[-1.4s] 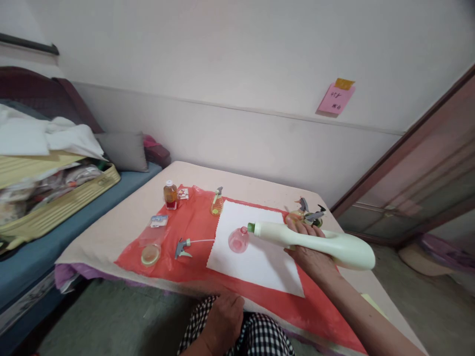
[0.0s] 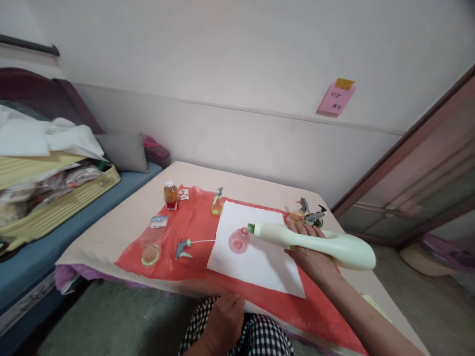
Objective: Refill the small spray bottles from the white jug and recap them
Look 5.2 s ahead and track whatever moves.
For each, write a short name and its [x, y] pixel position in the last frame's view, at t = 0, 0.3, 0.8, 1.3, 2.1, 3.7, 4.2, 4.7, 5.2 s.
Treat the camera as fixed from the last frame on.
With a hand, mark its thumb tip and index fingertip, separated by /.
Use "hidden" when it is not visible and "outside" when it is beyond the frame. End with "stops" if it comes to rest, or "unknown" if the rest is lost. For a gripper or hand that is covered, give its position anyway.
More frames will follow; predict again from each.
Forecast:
white jug with green spout: [310, 244] [311, 245] [311, 244] [311, 244] [307, 251] [282, 223] stops
pink spray bottle: [238, 241] [238, 241] [238, 241] [238, 241] [238, 241] hidden [283, 271] [279, 277] [290, 277]
grey and mint spray head with tube: [183, 249] [183, 249] [183, 249] [183, 249] [183, 249] [183, 249] [185, 244] [179, 239] [218, 249]
left hand: [237, 306]/[244, 312] [237, 306]/[244, 312] [237, 306]/[245, 309] [237, 307]/[244, 310] [237, 305]/[247, 305] [239, 304]/[245, 308] [187, 249]/[184, 240] [182, 240]/[177, 230] [222, 250]/[212, 234]

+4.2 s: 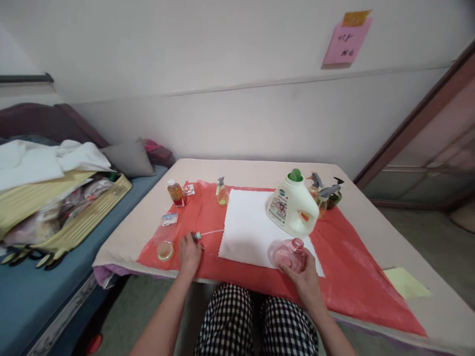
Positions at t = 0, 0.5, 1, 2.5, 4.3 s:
pink spray bottle: [289, 255] [282, 261] [290, 259] [299, 323] [289, 319]
grey and mint spray head with tube: [194, 237] [186, 234] [218, 241] [265, 251] [262, 247]
left hand: [197, 242]/[193, 234] [189, 235]/[183, 226] [221, 241]/[212, 227] [259, 252]/[266, 241] [266, 264]/[260, 251]
right hand: [281, 260]/[297, 247] [274, 268]/[287, 248] [285, 268]/[292, 246] [301, 303]/[266, 280] [295, 324]/[266, 282]

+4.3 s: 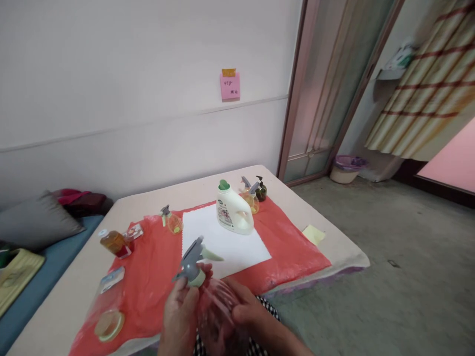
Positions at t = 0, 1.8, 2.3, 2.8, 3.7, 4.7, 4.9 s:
pink spray bottle: [221, 316] [270, 204] stops
grey and mint spray head with tube: [193, 264] [271, 191] stops
yellow-green spray bottle: [174, 223] [174, 223] [174, 223] [174, 223] [241, 272] stops
grey and pale green spray head: [165, 212] [165, 212] [165, 212] [160, 211] [200, 269] [196, 271] [196, 272]
left hand: [200, 277]/[201, 266] [224, 279]/[220, 270] [192, 253]/[190, 255] [161, 209]/[159, 211] [200, 262]/[200, 253] [195, 262]/[192, 250] [194, 261]/[189, 251]
right hand: [227, 318]/[210, 294] [266, 206]/[279, 200] [256, 254]/[260, 247] [256, 266]/[256, 260] [254, 259]/[247, 262] [258, 291]/[256, 254] [255, 293]/[253, 256]

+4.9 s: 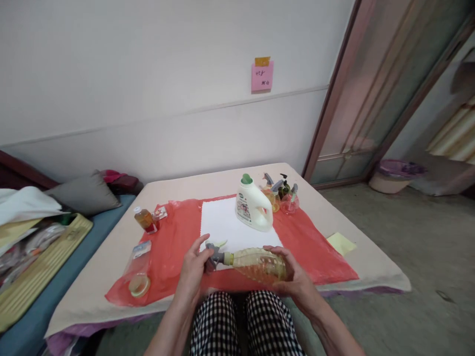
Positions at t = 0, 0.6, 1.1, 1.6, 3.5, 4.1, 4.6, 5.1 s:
white jug with green spout: [252, 204] [252, 204] [252, 204] [252, 204] [270, 218] [285, 233] [288, 230] [287, 228]
yellow-green spray bottle: [258, 265] [263, 262] [283, 251] [270, 257] [233, 245] stops
grey and pale green spray head: [215, 256] [221, 257] [191, 244] hidden [203, 241] stops
left hand: [214, 246]/[209, 236] [221, 254]/[219, 242] [188, 241]/[187, 240] unknown
right hand: [272, 286]/[273, 251] [277, 279]/[275, 248] [296, 259]/[295, 245] [288, 264]/[283, 251] [257, 224]/[265, 210] [272, 236]/[268, 214] [275, 232]/[265, 213] [274, 230]/[263, 212]

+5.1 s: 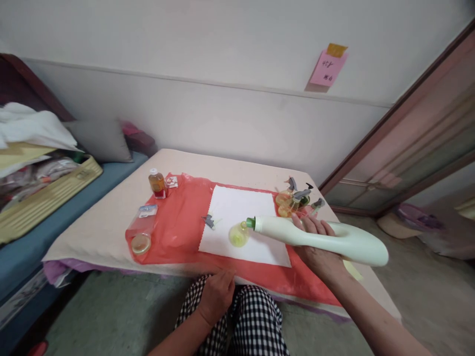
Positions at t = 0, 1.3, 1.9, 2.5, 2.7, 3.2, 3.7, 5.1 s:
white jug with green spout: [315, 239] [315, 236] [317, 237] [318, 237] [320, 237] [321, 236] [321, 236] [324, 235]

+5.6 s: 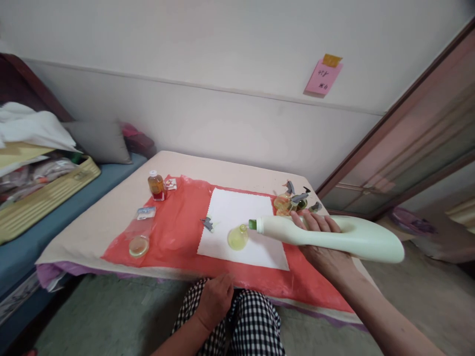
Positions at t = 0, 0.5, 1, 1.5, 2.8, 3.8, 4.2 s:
white jug with green spout: [324, 236] [325, 236] [324, 234] [323, 233] [319, 228] [315, 221] [317, 224]
right hand: [301, 232]/[294, 214] [304, 231]/[295, 214] [304, 232]/[292, 213] [303, 231]/[291, 213] [301, 229]/[285, 211] [294, 230]/[274, 212] [298, 230]/[278, 212]

